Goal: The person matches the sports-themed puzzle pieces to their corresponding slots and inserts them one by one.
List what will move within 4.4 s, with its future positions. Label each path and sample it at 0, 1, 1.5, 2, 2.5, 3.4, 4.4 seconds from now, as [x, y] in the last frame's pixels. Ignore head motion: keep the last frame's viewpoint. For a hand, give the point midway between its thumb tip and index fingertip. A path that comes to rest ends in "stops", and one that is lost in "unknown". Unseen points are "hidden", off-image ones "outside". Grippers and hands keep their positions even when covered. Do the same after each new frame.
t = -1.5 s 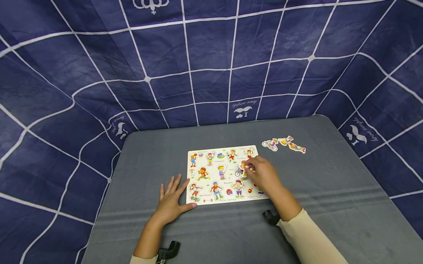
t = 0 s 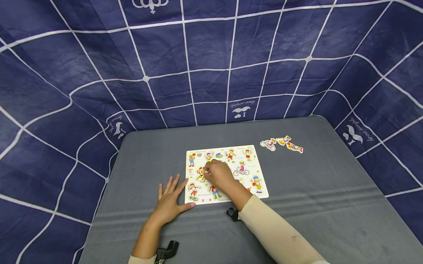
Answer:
right hand: [202, 175] [199, 175] [202, 168] [215, 160] [233, 153] [261, 146] [271, 144]

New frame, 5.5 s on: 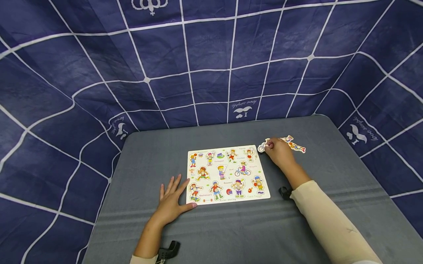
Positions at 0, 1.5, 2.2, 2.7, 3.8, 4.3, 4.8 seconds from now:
cyclist puzzle piece: [265, 146] [243, 169] stops
right hand: [268, 148] [245, 167] [240, 171] [240, 172] [249, 166] [260, 162] [275, 154]

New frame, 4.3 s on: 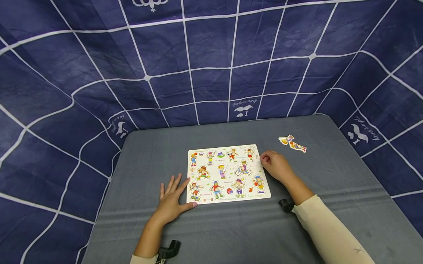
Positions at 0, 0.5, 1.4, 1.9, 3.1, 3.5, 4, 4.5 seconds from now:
basketball player puzzle piece: [298, 147] [298, 147] [294, 145] [295, 146] [285, 146] [276, 147] [263, 149] [247, 152]
right hand: [261, 161] [276, 153] [297, 149] [299, 148] [288, 151] [278, 151] [264, 153] [246, 155]

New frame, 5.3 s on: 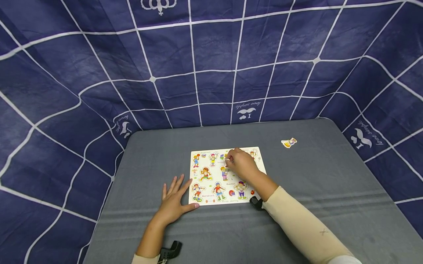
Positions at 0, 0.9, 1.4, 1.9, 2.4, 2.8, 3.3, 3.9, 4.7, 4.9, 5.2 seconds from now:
basketball player puzzle piece: [228, 158] [207, 158] [198, 160] stops
right hand: [225, 162] [205, 159] [196, 160] [194, 161] [192, 161] [192, 162] [196, 157] [212, 153] [237, 151] [244, 150] [255, 148]

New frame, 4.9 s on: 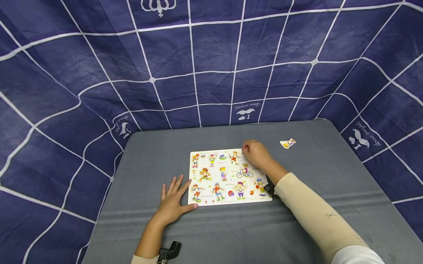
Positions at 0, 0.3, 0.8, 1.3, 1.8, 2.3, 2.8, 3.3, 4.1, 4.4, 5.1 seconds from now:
yellow-haired golfer puzzle piece: [288, 144] [288, 144] [288, 144] [288, 144] [287, 145] [285, 143] [284, 145] [278, 147] [263, 151] [258, 154] [244, 160]
right hand: [243, 150] [254, 148] [274, 144] [287, 144] [291, 144] [290, 145] [287, 147] [279, 148] [263, 152] [257, 155] [240, 161]

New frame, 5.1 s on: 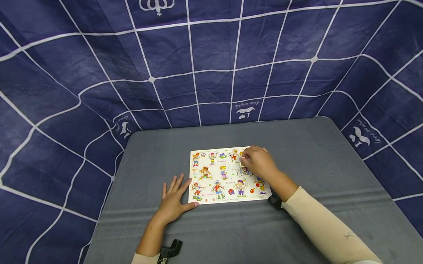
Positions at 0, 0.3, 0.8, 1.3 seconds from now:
yellow-haired golfer puzzle piece: [243, 158] [235, 162] [225, 168] [223, 171]
right hand: [240, 160] [232, 163] [223, 169] [220, 173]

